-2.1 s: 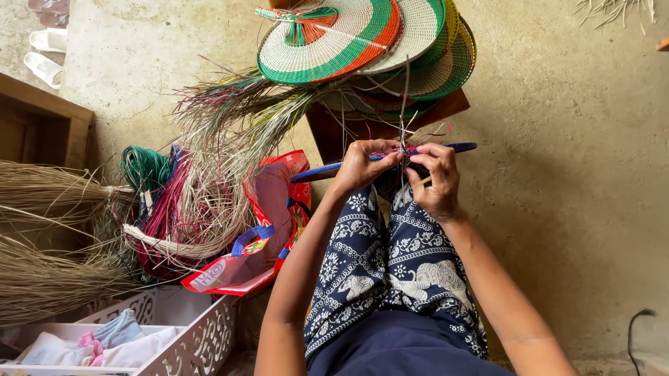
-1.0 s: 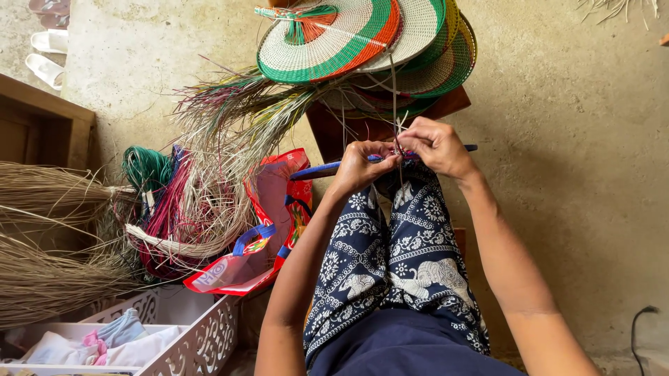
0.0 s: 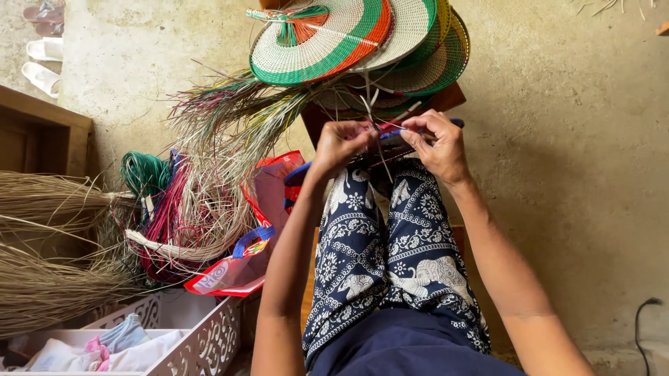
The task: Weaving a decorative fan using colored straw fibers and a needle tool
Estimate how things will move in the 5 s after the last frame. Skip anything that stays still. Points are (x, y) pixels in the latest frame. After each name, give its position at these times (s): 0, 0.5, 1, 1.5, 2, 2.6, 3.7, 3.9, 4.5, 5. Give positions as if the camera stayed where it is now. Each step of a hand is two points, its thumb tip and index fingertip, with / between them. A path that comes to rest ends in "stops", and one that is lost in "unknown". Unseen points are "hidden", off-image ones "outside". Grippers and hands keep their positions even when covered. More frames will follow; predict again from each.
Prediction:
blue-rimmed woven straw fan: (374, 150) (368, 145) (354, 149) stops
left hand: (371, 138)/(368, 144) (349, 129)/(343, 136) (325, 140)/(320, 146) (322, 140)/(317, 146) (329, 142)/(326, 148) (326, 140)/(324, 145) (330, 148)/(328, 151) stops
right hand: (399, 133)/(403, 126) (362, 143)/(367, 126) (347, 137)/(338, 136) (339, 138)/(329, 137) (340, 136)/(338, 139) (344, 132)/(338, 138) (336, 146)/(341, 146) (336, 144)/(341, 146) (342, 141)/(339, 140) (340, 140)/(338, 140)

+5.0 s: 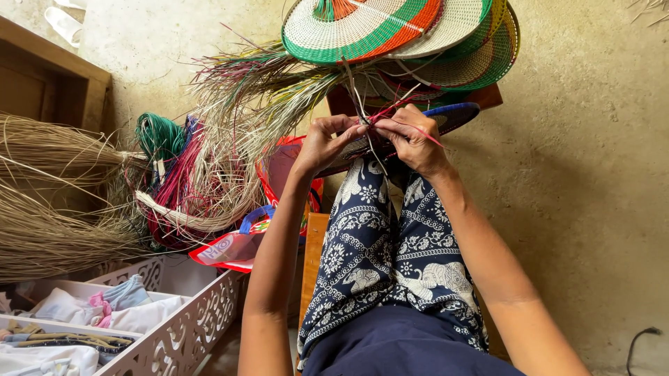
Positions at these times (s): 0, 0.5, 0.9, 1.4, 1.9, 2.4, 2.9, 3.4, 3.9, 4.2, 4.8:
left hand: (363, 130)/(359, 135) (361, 132)/(359, 136) (360, 128)/(358, 132) (360, 128)/(356, 132) (358, 129)/(355, 132) (356, 129)/(353, 134) (350, 126)/(348, 131) stops
right hand: (376, 127)/(373, 126) (371, 126)/(370, 129) (375, 127)/(371, 126) (373, 128)/(369, 128) (371, 127)/(368, 128) (365, 125)/(363, 128) (364, 127)/(358, 126) (364, 133)/(358, 126) (361, 133)/(355, 126) (360, 132)/(354, 126) (357, 127)/(351, 127)

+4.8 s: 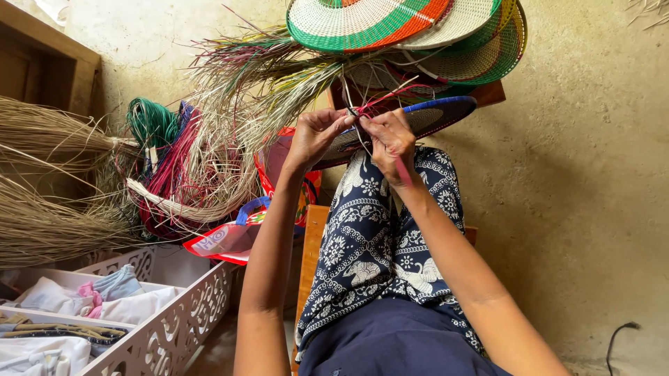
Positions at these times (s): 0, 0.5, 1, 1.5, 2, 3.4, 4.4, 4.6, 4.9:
blue-rimmed woven straw fan: (383, 132) (383, 132) (384, 135) (385, 135) (385, 136) (384, 145) (399, 146) (402, 146) (406, 145)
left hand: (352, 120)/(350, 126) (357, 119)/(354, 123) (362, 118)/(360, 122) (365, 120)/(361, 123) (363, 122)/(361, 124) (370, 137)/(367, 142) (396, 140)/(389, 144) (398, 143)/(391, 149) (402, 143)/(393, 147)
right hand: (363, 121)/(356, 121) (369, 121)/(362, 119) (368, 119)/(369, 108) (370, 107)/(369, 112) (366, 101)/(365, 106) (373, 124)/(371, 123) (401, 152)/(401, 151) (407, 154)/(404, 152) (418, 144)/(423, 133)

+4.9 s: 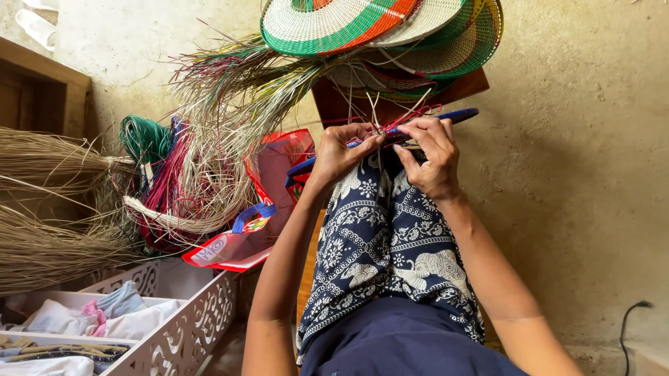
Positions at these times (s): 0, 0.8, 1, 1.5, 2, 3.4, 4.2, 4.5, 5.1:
blue-rimmed woven straw fan: (383, 143) (384, 145) (385, 145) (390, 146) (390, 145) (381, 149) (377, 150) (377, 150) (369, 149)
left hand: (379, 141)/(372, 146) (380, 146)/(373, 153) (385, 146)/(378, 152) (400, 148)/(390, 154) (402, 150)/(397, 150) (399, 145)/(402, 151) (404, 148)/(401, 143) (396, 145)/(393, 140) (417, 155)/(420, 163)
right hand: (393, 141)/(396, 130) (390, 143)/(392, 139) (398, 143)/(395, 140) (405, 144)/(405, 144) (393, 151)/(386, 150) (402, 147)/(400, 143) (411, 145)/(405, 143) (411, 146)/(405, 143) (411, 137)/(407, 147)

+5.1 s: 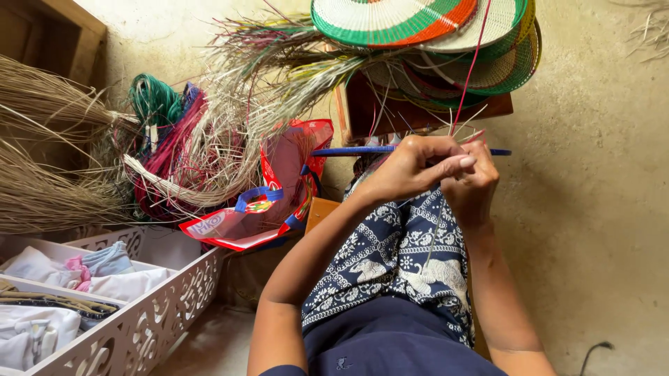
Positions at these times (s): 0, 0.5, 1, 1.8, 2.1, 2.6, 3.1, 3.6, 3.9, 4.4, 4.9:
left hand: (465, 165)/(464, 175) (430, 153)/(428, 149) (426, 155)/(428, 155) (427, 151)/(431, 154) (427, 149)/(431, 151) (432, 147)/(429, 151) (436, 152)/(433, 155) (436, 150)/(431, 155) (438, 150)/(431, 156) (435, 152)/(430, 157) (435, 155)/(431, 161)
right hand: (453, 148)/(444, 157) (439, 148)/(439, 150) (438, 151)/(437, 151) (441, 149)/(441, 154) (442, 149)/(442, 152) (442, 148)/(445, 152) (449, 150)/(451, 156) (476, 157)/(478, 160) (544, 158)/(575, 146) (440, 156)/(437, 153) (449, 139)/(453, 142)

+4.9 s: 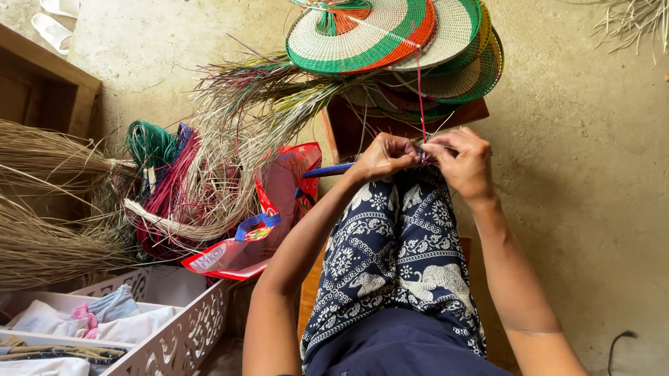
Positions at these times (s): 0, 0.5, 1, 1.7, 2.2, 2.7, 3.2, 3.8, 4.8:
left hand: (416, 161)/(413, 166) (415, 161)/(412, 165) (415, 159)/(413, 163) (419, 159)/(411, 164) (418, 159)/(411, 164) (419, 158)/(413, 164) (418, 161)/(412, 165) (419, 156)/(411, 162) (405, 160)/(395, 168)
right hand: (423, 144)/(428, 146) (425, 150)/(430, 151) (428, 149)/(432, 152) (422, 168)/(423, 165) (425, 164)/(428, 161) (424, 151)/(428, 153) (426, 149)/(426, 144) (425, 160)/(427, 159) (420, 148)/(421, 144)

